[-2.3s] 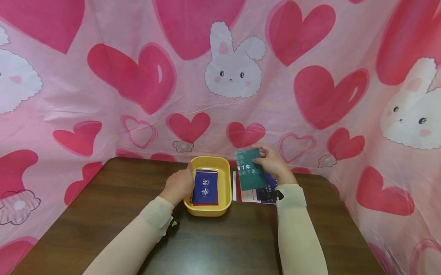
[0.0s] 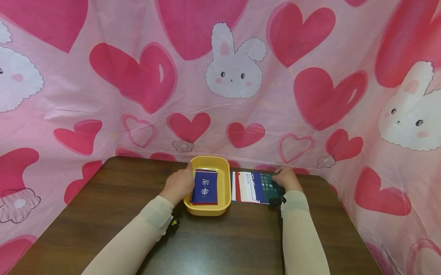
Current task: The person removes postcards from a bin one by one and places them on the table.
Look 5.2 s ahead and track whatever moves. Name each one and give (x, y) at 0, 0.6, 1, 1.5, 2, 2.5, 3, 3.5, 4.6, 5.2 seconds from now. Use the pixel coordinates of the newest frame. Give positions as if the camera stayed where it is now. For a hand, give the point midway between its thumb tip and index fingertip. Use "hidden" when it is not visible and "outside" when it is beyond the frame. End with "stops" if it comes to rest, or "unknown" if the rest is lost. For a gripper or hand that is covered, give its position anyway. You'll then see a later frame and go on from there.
blue postcard with two large white characters: (205, 187) (205, 187) (205, 187) (205, 187) (205, 187) (205, 188) (206, 186) (216, 175) (268, 171) (280, 183)
right hand: (276, 178) (268, 167) (255, 160) (220, 161) (206, 174) (204, 178) (207, 178) (214, 162) (269, 154) (280, 171)

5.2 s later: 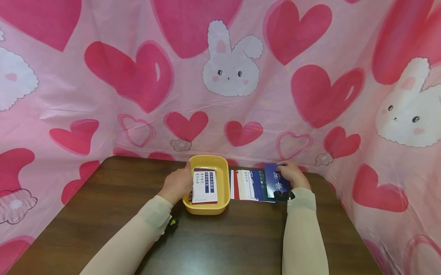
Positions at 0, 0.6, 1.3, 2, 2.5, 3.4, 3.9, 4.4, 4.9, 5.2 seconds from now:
white postcard with navy text bars: (205, 186) (205, 186) (205, 186) (205, 186) (205, 186) (204, 188) (207, 185) (213, 174) (232, 167) (240, 166)
right hand: (278, 169) (275, 176) (272, 169) (240, 160) (213, 164) (202, 181) (207, 173) (211, 160) (233, 152) (241, 151)

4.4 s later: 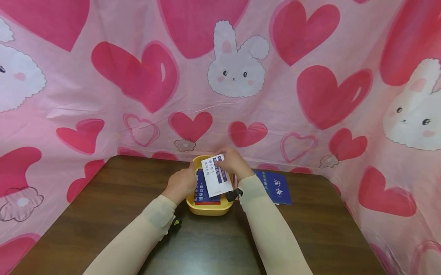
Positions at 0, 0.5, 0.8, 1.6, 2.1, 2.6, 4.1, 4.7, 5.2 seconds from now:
white postcard with navy text bars: (217, 175) (236, 168) (244, 166) (279, 171) (283, 183) (280, 187) stops
right hand: (215, 160) (237, 153) (246, 152) (282, 155) (287, 170) (283, 176) (242, 158) (207, 170) (207, 177)

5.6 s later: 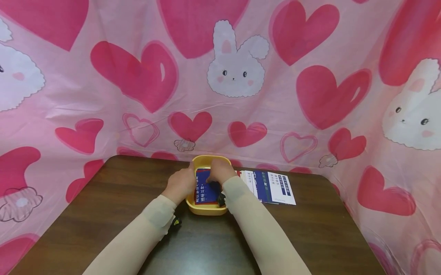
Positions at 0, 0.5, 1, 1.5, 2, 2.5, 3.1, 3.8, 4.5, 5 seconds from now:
blue postcard with white text along one edge: (207, 186) (214, 181) (231, 171) (263, 166) (285, 175) (284, 184) (279, 186) stops
right hand: (208, 179) (213, 168) (231, 155) (265, 150) (289, 162) (287, 173) (285, 176) (261, 163) (224, 164) (210, 171)

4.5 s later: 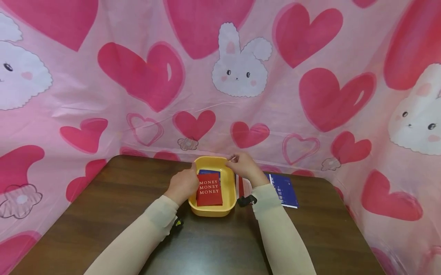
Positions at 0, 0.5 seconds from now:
right hand: (226, 164) (212, 170)

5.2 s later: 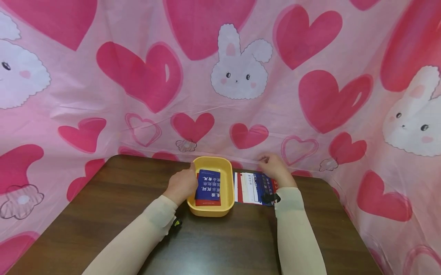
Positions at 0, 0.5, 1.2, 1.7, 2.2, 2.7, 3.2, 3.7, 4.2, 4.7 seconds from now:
blue postcard with rows of bold white characters: (208, 185) (208, 185) (208, 185) (209, 186) (208, 187) (215, 176) (241, 162) (267, 168) (288, 179) (285, 188)
right hand: (258, 163) (226, 166) (211, 174) (207, 180) (208, 184) (215, 162) (247, 150) (271, 153) (293, 168) (290, 179)

